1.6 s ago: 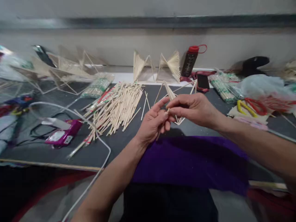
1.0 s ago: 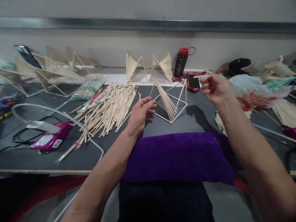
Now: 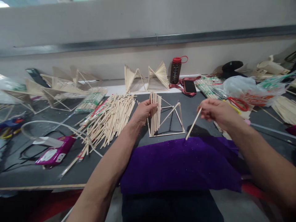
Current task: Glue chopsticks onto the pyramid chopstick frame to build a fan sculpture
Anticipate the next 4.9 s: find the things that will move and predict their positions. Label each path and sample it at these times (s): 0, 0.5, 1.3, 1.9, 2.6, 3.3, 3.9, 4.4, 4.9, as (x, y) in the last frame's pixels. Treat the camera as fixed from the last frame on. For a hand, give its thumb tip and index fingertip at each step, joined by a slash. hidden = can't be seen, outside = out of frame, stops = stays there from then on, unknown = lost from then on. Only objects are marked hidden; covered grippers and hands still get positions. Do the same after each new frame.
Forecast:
single wooden chopstick: (194, 123) (165, 101) (163, 112) (163, 111) (162, 111) stops
left hand: (160, 104)/(159, 103) (159, 107)/(160, 109) (161, 124)/(164, 120) (162, 124)/(163, 121) (161, 123)/(163, 121) (162, 123)/(163, 121) (162, 122)/(163, 121) (163, 122)/(163, 121) (161, 122)/(161, 121)
right hand: (199, 106)/(201, 108) (168, 86)/(168, 87) (163, 98)/(163, 98) (163, 98)/(164, 98) (162, 97)/(162, 98) stops

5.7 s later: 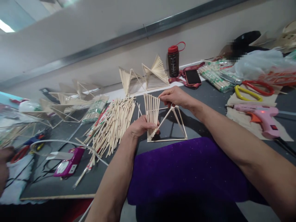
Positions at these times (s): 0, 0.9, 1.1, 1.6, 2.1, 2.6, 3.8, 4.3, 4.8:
pink hot glue gun: (262, 117) (262, 117) (262, 117) (262, 117) (262, 117) (262, 117) outside hidden (264, 92)
left hand: (157, 127)/(158, 125) (157, 128)/(159, 125) (157, 128)/(159, 125) (158, 126)/(157, 125) (160, 125)/(159, 123) stops
right hand: (160, 100)/(158, 101) (162, 100)/(160, 101) (163, 101)/(161, 102) (168, 92)/(167, 96) (194, 93)/(199, 97) (285, 117)/(278, 119) (287, 126)/outside outside unknown

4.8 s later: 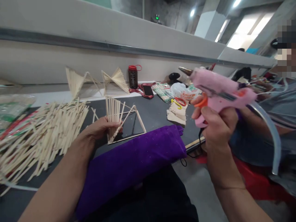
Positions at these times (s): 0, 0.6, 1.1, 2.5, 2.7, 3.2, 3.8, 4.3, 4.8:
pink hot glue gun: (175, 99) (143, 93) (143, 100) (142, 100) (142, 100) (142, 99) (141, 101) (142, 101) (152, 88)

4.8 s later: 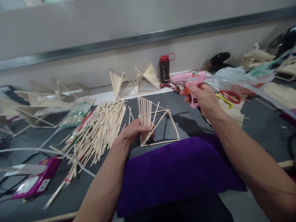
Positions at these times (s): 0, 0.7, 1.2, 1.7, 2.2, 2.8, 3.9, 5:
pink hot glue gun: (190, 81) (253, 101) (244, 109) (239, 120) stops
right hand: (188, 85)/(185, 91) (252, 104)/(255, 105) (243, 111)/(243, 111) (238, 119)/(247, 119) (162, 102)/(161, 103) (156, 103)/(156, 104) stops

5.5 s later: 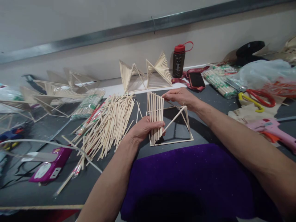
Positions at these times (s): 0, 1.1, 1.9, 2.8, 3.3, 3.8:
left hand: (164, 124)/(164, 126) (162, 126)/(161, 128) (163, 127)/(160, 130) (163, 127)/(161, 130) (158, 132)/(163, 128) (164, 131)/(166, 130)
right hand: (165, 97)/(163, 99) (169, 101)/(166, 100) (167, 100)/(167, 104) stops

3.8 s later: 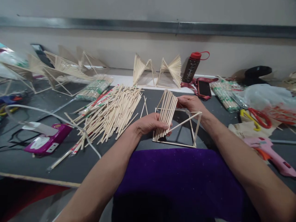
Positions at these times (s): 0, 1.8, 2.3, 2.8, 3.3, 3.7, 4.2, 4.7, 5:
pyramid chopstick frame with fan of sticks: (176, 121) (178, 120) (178, 120) (177, 119) (178, 119) (170, 110) (168, 111) (170, 109) (164, 109)
single wooden chopstick: (173, 114) (174, 114) (174, 114) (175, 114) (175, 114) (169, 106) (167, 106) (168, 103) (166, 103)
left hand: (170, 128)/(171, 128) (174, 129)/(172, 131) (174, 129)/(173, 131) (174, 130)/(173, 131) (174, 129)/(173, 129) (174, 118)/(172, 118) (174, 116)/(172, 116) (177, 113)/(174, 113) (175, 115)/(172, 113)

